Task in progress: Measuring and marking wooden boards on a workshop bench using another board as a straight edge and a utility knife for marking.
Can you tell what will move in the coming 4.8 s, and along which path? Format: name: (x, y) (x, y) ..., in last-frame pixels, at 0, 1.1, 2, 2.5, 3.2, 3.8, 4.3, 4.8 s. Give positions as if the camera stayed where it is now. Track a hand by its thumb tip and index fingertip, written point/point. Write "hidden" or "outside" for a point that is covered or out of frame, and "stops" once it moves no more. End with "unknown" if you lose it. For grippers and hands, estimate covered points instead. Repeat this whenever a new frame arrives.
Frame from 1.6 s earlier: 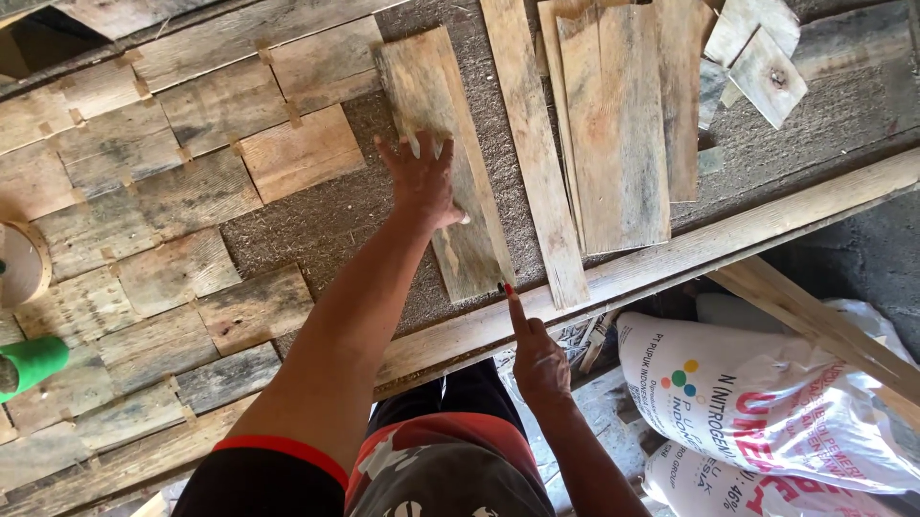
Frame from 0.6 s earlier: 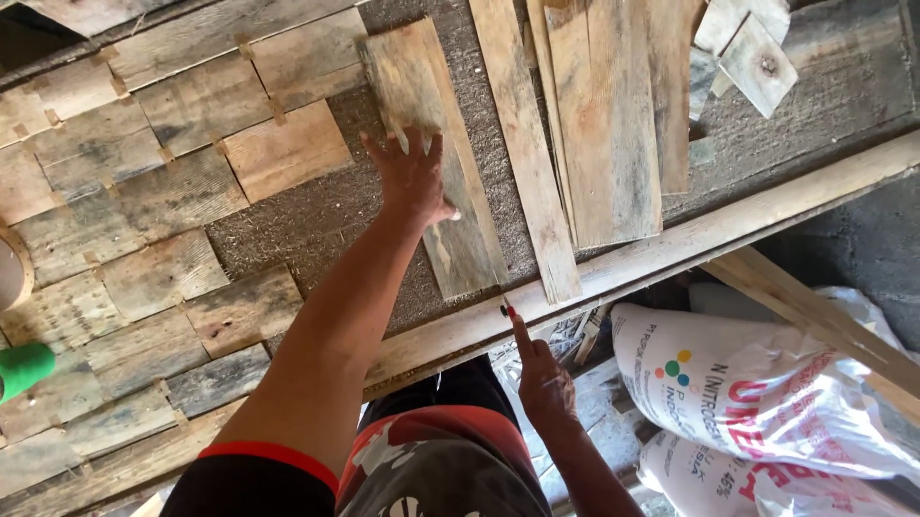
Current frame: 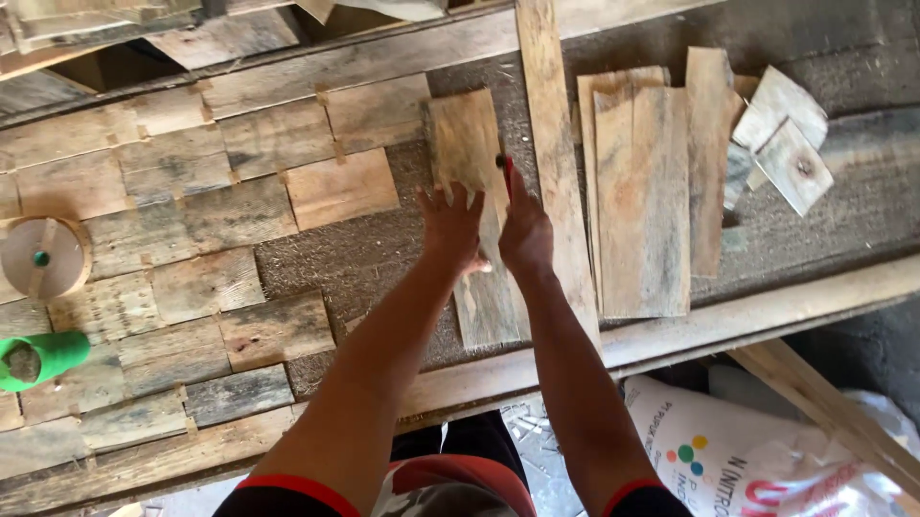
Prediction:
red utility knife: (507, 172) (482, 116) (491, 160) (500, 209) (510, 268) (525, 342) (531, 363) (500, 163)
right hand: (512, 206)/(520, 167) (488, 171)/(493, 107) (502, 211)/(497, 154) (505, 259)/(505, 204) (524, 320)/(518, 266) (539, 399)/(535, 342) (548, 421)/(543, 364) (507, 199)/(512, 158)

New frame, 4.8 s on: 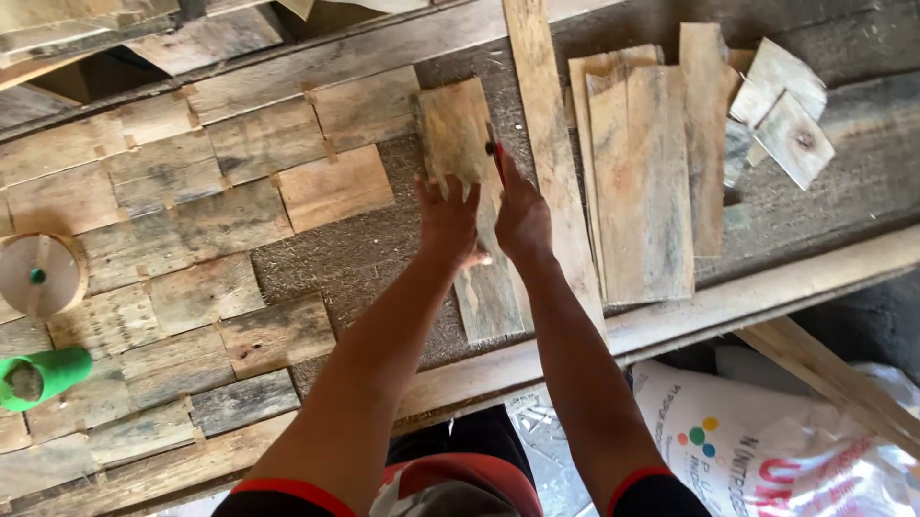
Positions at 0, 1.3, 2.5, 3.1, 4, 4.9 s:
red utility knife: (497, 157) (483, 129) (524, 321) (569, 320) (580, 261) (526, 262)
narrow wooden offcut strip: hidden hidden hidden (507, 209) (548, 170) (596, 145)
left hand: (486, 264)/(474, 179) (487, 268)/(475, 178) (486, 268)/(475, 183) (488, 270)/(479, 184) (489, 275)/(492, 192) (456, 293)/(431, 262)
right hand: (506, 193)/(508, 150) (486, 181)/(491, 123) (540, 374)/(536, 317) (560, 361)/(547, 329) (558, 283)/(560, 272) (466, 313)/(522, 269)

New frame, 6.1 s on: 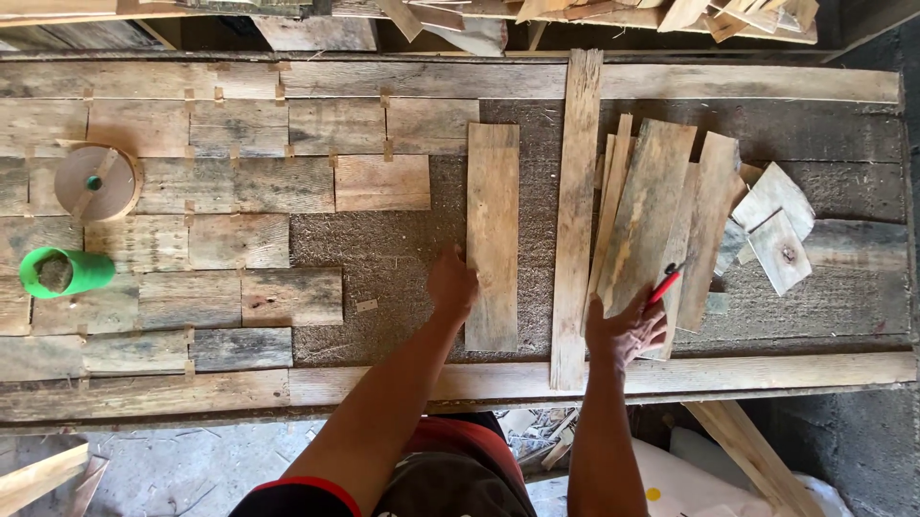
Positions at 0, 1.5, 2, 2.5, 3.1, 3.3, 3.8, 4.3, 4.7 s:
red utility knife: (666, 284) (448, 165) (447, 138) (446, 140) (447, 139) (446, 139) (445, 141) (603, 233) (602, 234)
grey-stained wooden board: (643, 218) (630, 200) stops
pale thin wooden board: (492, 237) (437, 202) (442, 179) stops
long wooden straight-edge slat: (575, 218) (575, 218) (575, 218) (575, 218) (575, 218) (575, 218) (575, 218) (576, 188) (573, 182)
left hand: (472, 269)/(457, 253) (392, 219)/(392, 227) (378, 219)/(375, 217) (398, 225)/(378, 185) (396, 219)/(377, 185) (395, 220)/(375, 184) (396, 222)/(375, 184) (382, 224)/(378, 187) (381, 213)/(382, 197)
right hand: (590, 299)/(659, 288) (449, 237)/(442, 168) (459, 194)/(447, 144) (460, 204)/(445, 147) (459, 214)/(444, 148) (457, 214)/(443, 147) (452, 217)/(442, 146) (555, 261)/(599, 244) (547, 264)/(599, 244)

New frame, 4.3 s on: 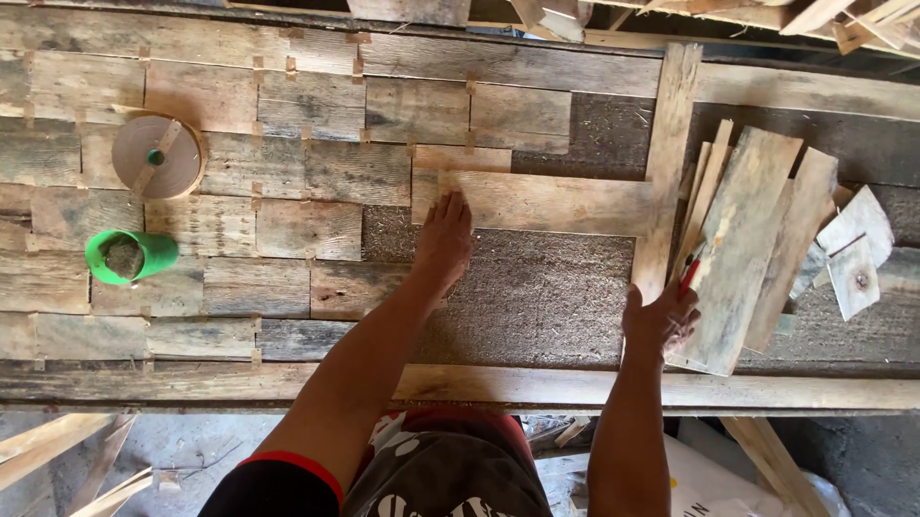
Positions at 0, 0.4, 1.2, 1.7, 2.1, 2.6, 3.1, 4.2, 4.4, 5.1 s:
red utility knife: (690, 271) (687, 272) (717, 292) (601, 313) (539, 283) (527, 278) (527, 275) (533, 270) (527, 263) (517, 260)
long wooden straight-edge slat: (660, 213) (658, 207) (690, 212) (583, 249) (503, 225) (498, 220) (495, 216) (498, 214) (496, 211) (493, 209)
right hand: (632, 291)/(681, 280) (623, 293)/(680, 279) (693, 308)/(690, 318) (581, 335)/(578, 335) (515, 306)/(519, 301) (471, 310)/(518, 284) (471, 307)/(515, 282) (473, 300)/(519, 275) (471, 294)/(517, 270) (469, 292)/(509, 268)

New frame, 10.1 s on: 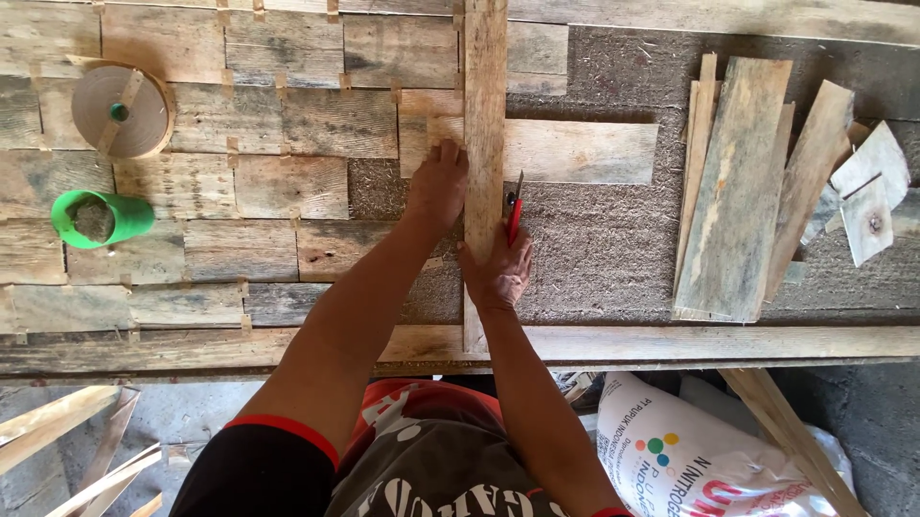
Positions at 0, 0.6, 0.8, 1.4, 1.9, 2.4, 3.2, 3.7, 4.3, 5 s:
red utility knife: (515, 214) (515, 214) (516, 215) (515, 215) (514, 216) (514, 215) (521, 217) (516, 168) (506, 147) (506, 173)
left hand: (457, 183)/(458, 150) (446, 173)/(453, 146) (448, 177)/(454, 150) (446, 178)/(454, 150) (452, 181)/(454, 150) (445, 177)/(454, 151) (459, 187)/(456, 171) (474, 170)/(480, 148) (476, 171)/(476, 141) (475, 173)/(476, 142)
right hand: (460, 249)/(504, 220) (460, 246)/(507, 220) (460, 246)/(507, 220) (462, 247)/(509, 220) (463, 245)/(509, 219) (461, 248)/(507, 220) (470, 246)/(510, 220) (514, 209)/(524, 157) (509, 190)/(518, 140) (509, 219)/(515, 169)

